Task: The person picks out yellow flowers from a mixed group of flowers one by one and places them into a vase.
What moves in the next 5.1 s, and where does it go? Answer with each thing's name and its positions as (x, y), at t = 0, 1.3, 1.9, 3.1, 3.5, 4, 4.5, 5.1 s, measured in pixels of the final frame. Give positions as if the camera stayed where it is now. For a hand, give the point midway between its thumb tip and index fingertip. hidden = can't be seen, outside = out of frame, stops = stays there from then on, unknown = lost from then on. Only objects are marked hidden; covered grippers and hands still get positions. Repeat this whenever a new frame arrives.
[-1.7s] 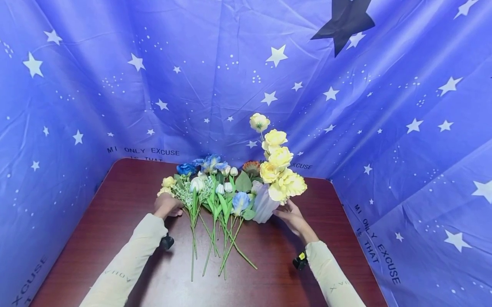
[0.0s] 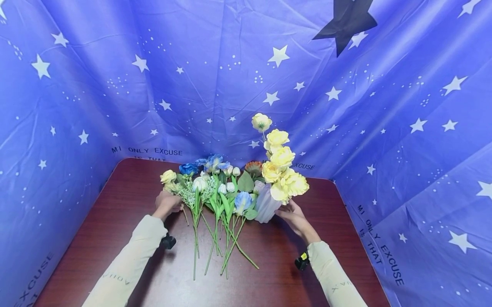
yellow flower stem with two blooms: (171, 185) (177, 176) (180, 175) (185, 166) (194, 167) (205, 174) (216, 163) (230, 156)
left hand: (184, 203) (185, 191) (186, 190) (191, 180) (198, 183) (205, 191) (215, 180) (229, 173)

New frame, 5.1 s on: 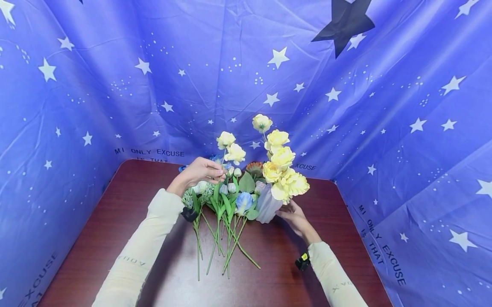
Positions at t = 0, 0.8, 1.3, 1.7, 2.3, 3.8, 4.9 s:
yellow flower stem with two blooms: (231, 156) (245, 149) (253, 146) (253, 143) (253, 142) (259, 147) (259, 154)
left hand: (230, 173) (243, 167) (251, 163) (256, 161) (264, 162) (270, 163) (270, 169)

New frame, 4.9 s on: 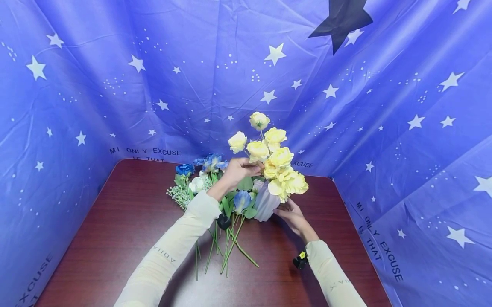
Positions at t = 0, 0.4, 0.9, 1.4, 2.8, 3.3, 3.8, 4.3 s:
yellow flower stem with two blooms: (256, 153) (263, 150) (262, 150) (263, 150) (263, 153) (264, 153) (265, 160) (267, 168)
left hand: (267, 168) (271, 167) (269, 167) (270, 167) (268, 165) (269, 162) (271, 170) (272, 177)

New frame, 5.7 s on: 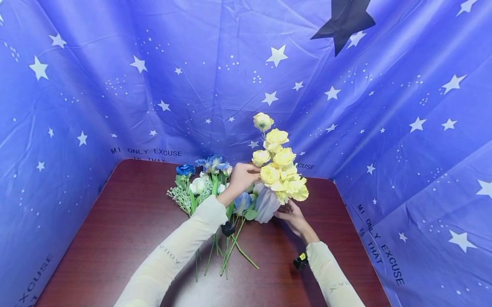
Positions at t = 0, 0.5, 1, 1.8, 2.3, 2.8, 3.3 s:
left hand: (270, 174) (269, 174) (272, 176) (271, 177) (266, 175) (248, 168) unknown
right hand: (283, 206) (283, 206) (283, 206) (283, 207) (286, 208) (301, 196) unknown

